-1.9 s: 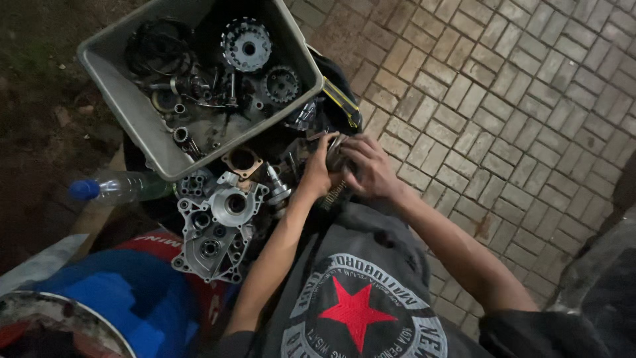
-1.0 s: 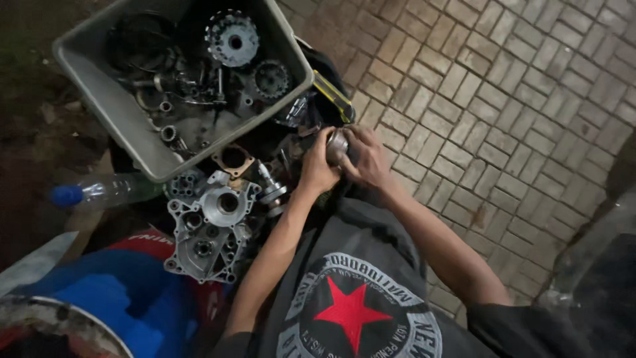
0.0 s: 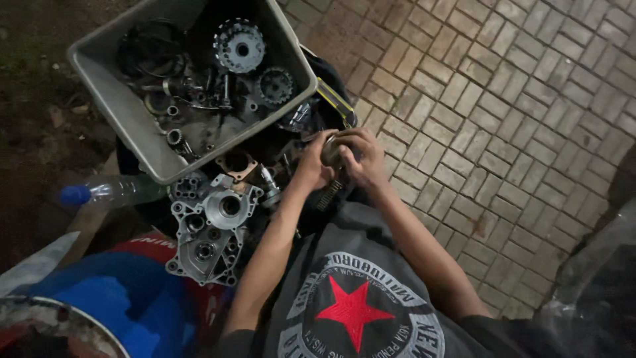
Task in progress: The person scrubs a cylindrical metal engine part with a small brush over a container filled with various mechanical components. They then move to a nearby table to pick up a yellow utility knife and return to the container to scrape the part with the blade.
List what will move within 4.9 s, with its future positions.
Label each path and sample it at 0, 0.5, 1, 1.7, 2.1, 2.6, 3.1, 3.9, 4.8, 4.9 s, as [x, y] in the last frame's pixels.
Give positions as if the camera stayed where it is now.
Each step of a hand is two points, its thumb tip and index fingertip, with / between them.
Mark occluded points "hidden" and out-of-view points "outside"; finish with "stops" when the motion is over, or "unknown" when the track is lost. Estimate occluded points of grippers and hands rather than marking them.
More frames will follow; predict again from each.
cylindrical metal engine part: [334, 150] [320, 150] [320, 150] [320, 145] [321, 143] [323, 139] [319, 145] stops
small dark scrubbing brush: hidden [328, 171] [323, 178] [348, 153] [331, 145] [332, 137] [320, 155] [321, 155] [326, 136] [326, 137]
left hand: [333, 167]/[341, 128] [304, 150]/[324, 126] [312, 150]/[310, 119] [337, 155]/[302, 115] [309, 136]/[298, 122] [330, 155]/[325, 122] [323, 158]/[319, 128] [322, 159]/[319, 139] stops
right hand: [338, 145]/[335, 141] [327, 176]/[329, 165] [324, 201]/[326, 190] [348, 153]/[356, 150] [329, 150]/[335, 142] [331, 141]/[333, 133] [318, 159]/[319, 152] [318, 159]/[319, 153] [328, 138]/[330, 134] [319, 153]/[322, 154]

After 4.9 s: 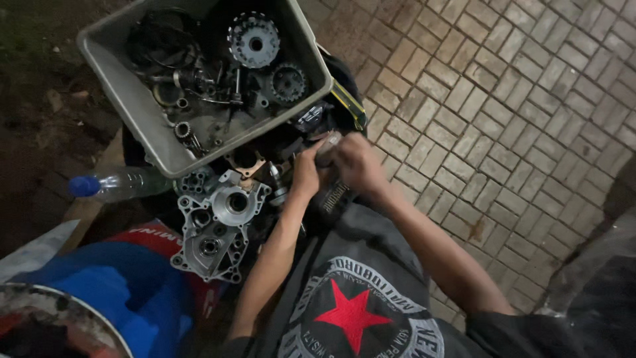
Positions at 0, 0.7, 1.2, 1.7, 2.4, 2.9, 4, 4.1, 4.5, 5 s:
small dark scrubbing brush: [339, 138] [338, 142] hidden hidden hidden hidden hidden hidden hidden [339, 159]
right hand: [331, 154]/[334, 155] [339, 144]/[337, 140] [324, 173]/[339, 142] [326, 174]/[341, 137] [329, 174]/[343, 137] [317, 177]/[330, 139] [327, 180]/[340, 142] [321, 196]/[330, 154] [339, 161]/[339, 145] [335, 165]/[340, 154]

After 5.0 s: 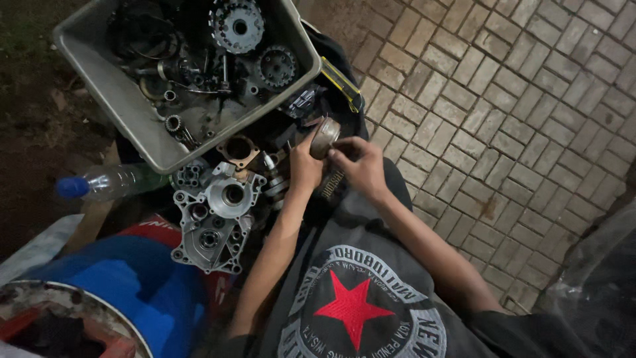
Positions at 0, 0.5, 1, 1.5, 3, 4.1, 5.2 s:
cylindrical metal engine part: [324, 138] [323, 139] [323, 136] [323, 133] [320, 131] stops
small dark scrubbing brush: [332, 147] [331, 144] [329, 129] [340, 136] hidden hidden hidden
left hand: [332, 149]/[323, 122] [335, 144]/[322, 122] [327, 146]/[320, 121] [326, 135]/[320, 137] [313, 125]/[321, 125] [316, 129]/[323, 134] [317, 129]/[320, 130]
right hand: [328, 154]/[332, 142] [327, 148]/[330, 143] [331, 130]/[334, 127] [342, 138]/[343, 136] [325, 132]/[331, 132] [326, 122]/[334, 124] [325, 141]/[334, 136]

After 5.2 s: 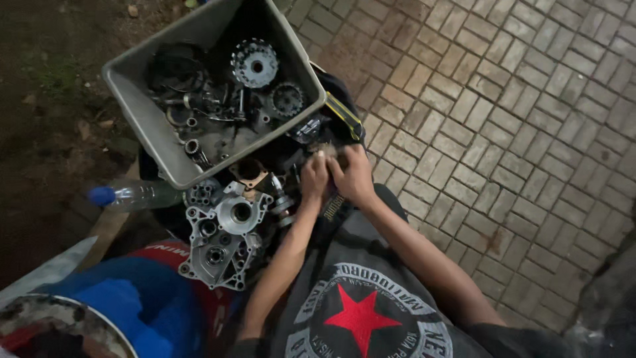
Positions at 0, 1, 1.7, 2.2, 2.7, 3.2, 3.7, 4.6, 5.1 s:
cylindrical metal engine part: [324, 152] [328, 158] [331, 160] [340, 177] [327, 160] [325, 151] stops
left hand: [321, 151]/[324, 154] [320, 153]/[328, 158] [343, 168]/[342, 172] [337, 162]/[335, 174] [325, 155]/[319, 156] [320, 149]/[328, 155] [315, 147]/[324, 157] [314, 150]/[326, 158] [318, 154]/[324, 164]
right hand: [329, 161]/[337, 157] [327, 170]/[335, 169] [339, 144]/[344, 148] [351, 167]/[353, 173] [346, 162]/[347, 168] [329, 155]/[337, 156] [323, 148]/[333, 145] [321, 143]/[329, 138] [324, 147]/[330, 138]

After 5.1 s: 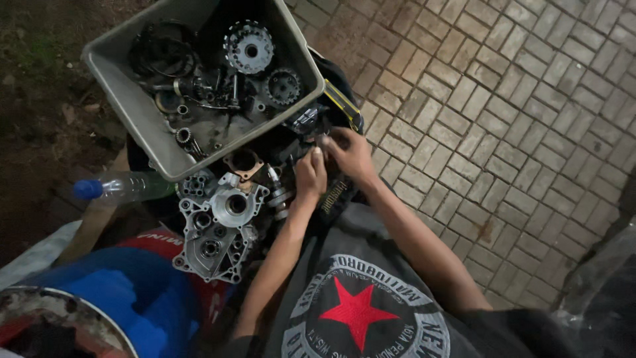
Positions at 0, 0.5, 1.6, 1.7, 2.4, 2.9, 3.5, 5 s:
left hand: [316, 147]/[323, 157] [319, 146]/[322, 161] [319, 144]/[322, 159] [322, 147]/[326, 160] [317, 140]/[323, 150] [317, 144]/[318, 140] [318, 144]/[325, 145] [317, 143]/[324, 157]
right hand: [323, 140]/[329, 131] [325, 143]/[331, 136] [323, 156]/[331, 139] [327, 142]/[334, 139] [324, 164]/[332, 138] [325, 158]/[333, 141] [325, 138]/[332, 134] [319, 169]/[329, 139]

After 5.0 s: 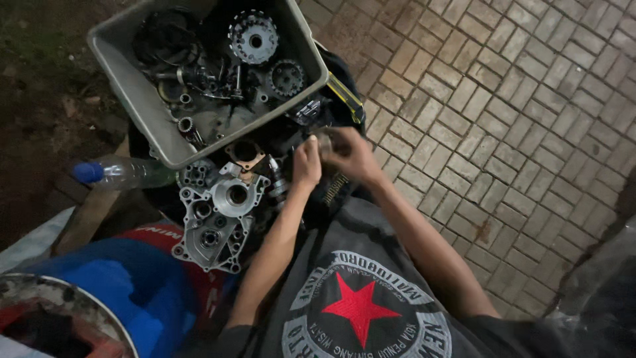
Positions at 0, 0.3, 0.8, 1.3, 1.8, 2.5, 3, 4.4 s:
cylindrical metal engine part: [323, 142] [321, 137] [322, 140] [325, 139] [321, 136] [330, 145] [338, 141] [327, 142]
small dark scrubbing brush: hidden hidden hidden hidden hidden [348, 135] [353, 147] hidden
left hand: [315, 134]/[322, 149] [316, 132]/[321, 152] [315, 133]/[321, 149] [320, 136]/[329, 145] [319, 135]/[325, 145] [325, 135]/[324, 135] [342, 145]/[333, 135] [317, 134]/[314, 129]
right hand: [318, 159]/[328, 129] [322, 142]/[327, 127] [324, 147]/[331, 131] [331, 133]/[333, 126] [323, 128]/[331, 126] [350, 134]/[350, 134] [352, 149]/[356, 144] [328, 161]/[339, 150]

